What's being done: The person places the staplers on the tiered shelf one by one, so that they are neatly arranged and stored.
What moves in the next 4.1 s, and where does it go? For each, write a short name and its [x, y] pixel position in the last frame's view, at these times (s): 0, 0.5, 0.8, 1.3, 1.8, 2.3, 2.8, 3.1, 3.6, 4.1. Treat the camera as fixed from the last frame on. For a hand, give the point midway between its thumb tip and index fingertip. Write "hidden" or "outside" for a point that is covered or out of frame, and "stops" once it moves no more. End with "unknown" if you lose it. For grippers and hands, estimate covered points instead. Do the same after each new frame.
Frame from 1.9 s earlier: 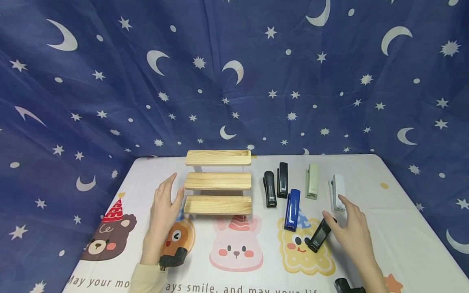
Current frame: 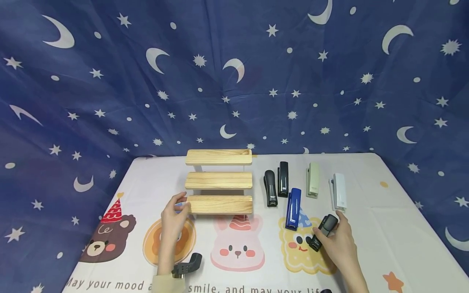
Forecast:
black stapler: [323, 232] [324, 232] [324, 231] [322, 225] [318, 215] [308, 201] [290, 183] [279, 172] [257, 156] [233, 147]
right hand: [327, 220] [327, 221] [327, 222] [326, 217] [322, 206] [313, 192] [294, 176] [281, 165] [257, 150] [234, 141]

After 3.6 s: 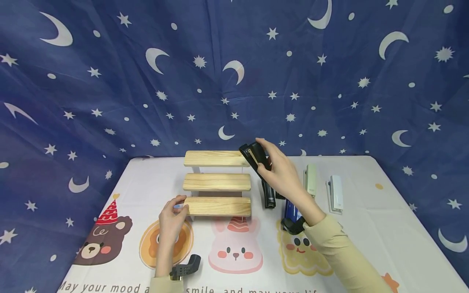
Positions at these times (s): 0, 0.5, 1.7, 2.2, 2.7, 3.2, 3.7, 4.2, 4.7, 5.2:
black stapler: [256, 158] [233, 148] [196, 152] [194, 152] [194, 154] stops
right hand: [257, 151] [234, 142] [195, 145] [192, 146] [191, 148] [191, 150] [197, 149] [208, 150] [225, 154] [248, 159]

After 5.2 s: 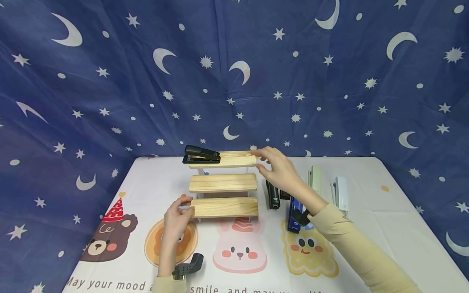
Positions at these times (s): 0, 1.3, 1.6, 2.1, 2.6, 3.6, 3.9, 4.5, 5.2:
white stapler: [341, 195] [341, 195] [341, 195] [341, 195] [341, 195] [342, 194] [342, 194] [344, 191] [333, 179]
right hand: [254, 159] [322, 173] [336, 178] [346, 184] [346, 189] [343, 189] [344, 189] [347, 184] [335, 174]

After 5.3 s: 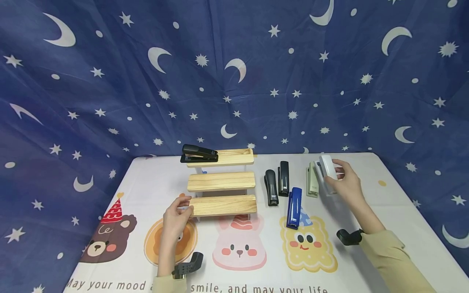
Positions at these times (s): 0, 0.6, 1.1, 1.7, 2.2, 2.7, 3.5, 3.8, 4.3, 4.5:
white stapler: [327, 173] [305, 162] [288, 155] [271, 150] [256, 148] [246, 149] [239, 150] stops
right hand: [330, 169] [309, 159] [291, 154] [273, 148] [259, 145] [249, 144] [239, 144] stops

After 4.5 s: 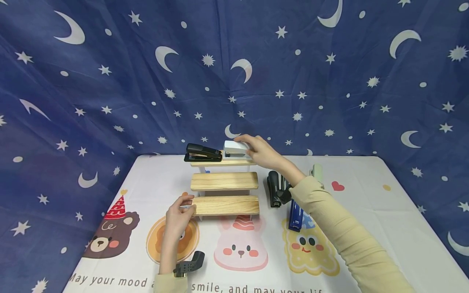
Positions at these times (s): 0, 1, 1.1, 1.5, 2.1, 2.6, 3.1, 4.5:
right hand: [240, 145] [249, 146] [252, 146] [267, 147] [293, 152] [309, 160] [318, 167] [318, 175]

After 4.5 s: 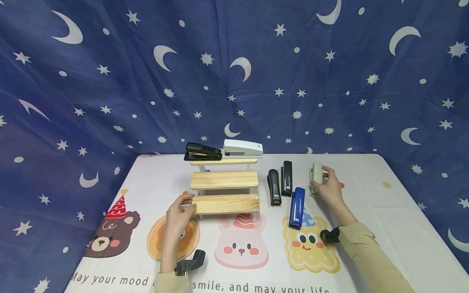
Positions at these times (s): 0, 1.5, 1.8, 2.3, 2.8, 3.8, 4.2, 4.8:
pale green stapler: [316, 180] [320, 182] [321, 179] [317, 174] [309, 169] [273, 170] [255, 171] [233, 171]
right hand: [318, 173] [325, 176] [326, 174] [321, 171] [311, 167] [276, 169] [258, 171] [234, 171]

